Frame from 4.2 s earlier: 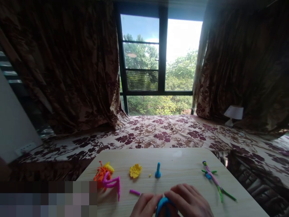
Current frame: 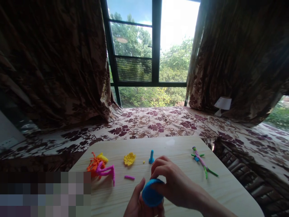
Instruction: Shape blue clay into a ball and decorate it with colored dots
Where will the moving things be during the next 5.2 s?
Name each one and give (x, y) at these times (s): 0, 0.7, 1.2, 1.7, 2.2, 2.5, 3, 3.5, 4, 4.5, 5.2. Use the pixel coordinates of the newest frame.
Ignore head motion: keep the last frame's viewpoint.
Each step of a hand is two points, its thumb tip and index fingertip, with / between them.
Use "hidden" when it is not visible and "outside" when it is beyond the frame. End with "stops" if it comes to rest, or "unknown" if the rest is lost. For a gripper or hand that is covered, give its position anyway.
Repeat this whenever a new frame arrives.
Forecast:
bowl-shaped blue clay: (153, 193) (156, 192) (155, 198) (154, 198) (153, 195) (153, 196) (153, 194) (152, 203) (151, 199) stops
left hand: (149, 179)/(159, 194) (149, 181)/(159, 193) (152, 183)/(162, 196) (151, 183)/(161, 196) (148, 182)/(160, 197) (148, 182)/(159, 199) (147, 182)/(161, 194) (148, 184)/(157, 208) (146, 184)/(154, 200) (148, 187)/(156, 195) (147, 185)/(158, 196)
right hand: (155, 186)/(152, 185) (156, 185)/(153, 184) (155, 195)/(153, 192) (157, 189)/(154, 186) (156, 189)/(153, 187) (153, 192)/(151, 188) (152, 187)/(154, 188) (153, 200)/(152, 194) (151, 195)/(153, 194) (155, 191)/(153, 191) (156, 190)/(157, 192)

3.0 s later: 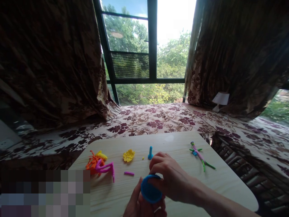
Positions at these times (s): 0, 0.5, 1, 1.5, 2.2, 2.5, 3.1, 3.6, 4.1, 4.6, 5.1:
bowl-shaped blue clay: (152, 189) (151, 197) (150, 193) (152, 192) (150, 193) (150, 197) (152, 192) (152, 197) (150, 192) (151, 195) (150, 193)
left hand: (146, 178)/(160, 188) (146, 179)/(156, 201) (145, 180)/(153, 194) (147, 182)/(155, 189) (146, 180)/(157, 191) (149, 180)/(160, 192) (147, 182)/(158, 195) (148, 182)/(161, 193) (145, 181)/(159, 189) (146, 182)/(159, 194) (146, 181)/(157, 187)
right hand: (150, 182)/(153, 183) (151, 194)/(150, 189) (150, 190)/(152, 189) (153, 186)/(152, 186) (154, 185)/(155, 187) (155, 189)/(156, 189) (151, 184)/(157, 186) (153, 194)/(158, 191) (151, 185)/(156, 186) (152, 191)/(153, 189) (152, 184)/(153, 186)

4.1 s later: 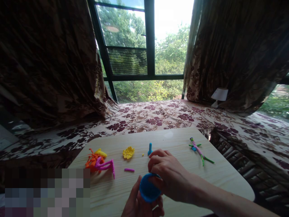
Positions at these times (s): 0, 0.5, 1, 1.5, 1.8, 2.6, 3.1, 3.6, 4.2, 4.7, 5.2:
right hand: (150, 181)/(155, 181) (152, 186)/(152, 185) (151, 180)/(152, 182) (152, 184)/(150, 181) (153, 184)/(152, 181) (153, 188)/(154, 184) (150, 179)/(151, 181) (150, 180)/(153, 180) (151, 178)/(155, 180) (150, 184)/(156, 181) (152, 181)/(154, 181)

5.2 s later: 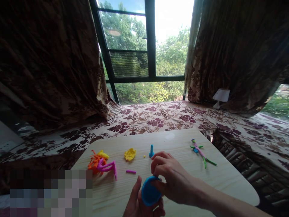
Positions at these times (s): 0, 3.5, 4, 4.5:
bowl-shaped blue clay: (151, 190) (162, 204) stops
right hand: (154, 183)/(156, 183) (170, 210)/(161, 189) (167, 207)/(165, 204) (169, 198)/(165, 198)

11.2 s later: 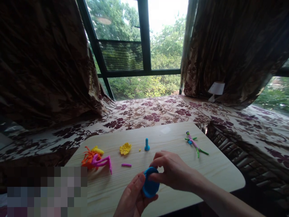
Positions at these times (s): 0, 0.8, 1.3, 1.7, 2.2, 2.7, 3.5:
bowl-shaped blue clay: (150, 182) (150, 179) (147, 182) (147, 182) (147, 186) (147, 187) (145, 188)
left hand: (147, 175)/(150, 173) (145, 176)/(149, 173) (145, 175)/(151, 175) (144, 175)/(152, 174) (143, 175)/(155, 181) (144, 177)/(158, 184) (141, 176)/(154, 188)
right hand: (151, 178)/(156, 177) (150, 173)/(153, 174) (149, 175)/(148, 174) (148, 176)/(155, 178) (149, 182)/(154, 180) (150, 182)/(154, 180) (148, 183)/(156, 181)

